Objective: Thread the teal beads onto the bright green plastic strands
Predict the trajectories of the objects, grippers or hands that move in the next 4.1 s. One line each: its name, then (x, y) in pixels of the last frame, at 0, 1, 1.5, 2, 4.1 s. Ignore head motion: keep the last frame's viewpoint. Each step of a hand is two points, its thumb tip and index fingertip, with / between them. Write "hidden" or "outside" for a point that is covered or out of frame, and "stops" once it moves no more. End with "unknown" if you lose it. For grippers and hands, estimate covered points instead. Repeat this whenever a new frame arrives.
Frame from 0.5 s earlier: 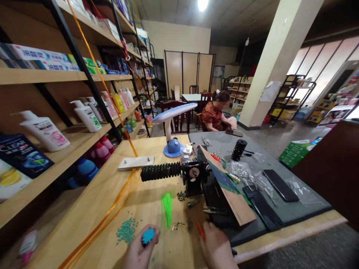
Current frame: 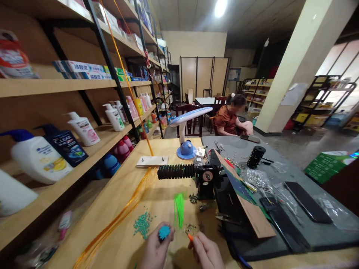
teal beaded brush-like piece: (164, 232) (166, 236) (168, 237) stops
orange-handled tool: (191, 238) (183, 235) (183, 235) hidden (190, 240)
left hand: (175, 226)/(172, 238) (174, 229)/(175, 234) (175, 233)/(176, 238) (169, 240)/(175, 238) (183, 233)/(179, 240)
right hand: (193, 238)/(192, 250) (184, 238)/(177, 234) (184, 240)/(179, 232) (187, 244)/(177, 241) (186, 241)/(187, 247)

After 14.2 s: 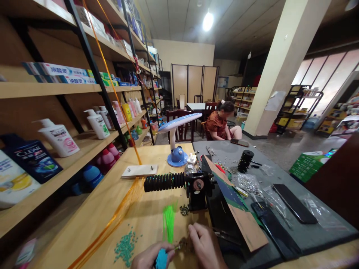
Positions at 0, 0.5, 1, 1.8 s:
teal beaded brush-like piece: hidden hidden (165, 259) (151, 262)
right hand: (189, 224)/(192, 241) (199, 223)/(197, 212) (175, 247)/(170, 247) (176, 258)/(171, 256)

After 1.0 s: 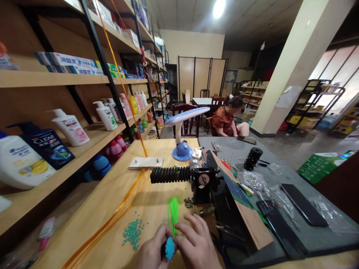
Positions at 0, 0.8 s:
teal beaded brush-like piece: (169, 248) (157, 249)
right hand: (180, 238)/(175, 237) (180, 248)/(176, 246)

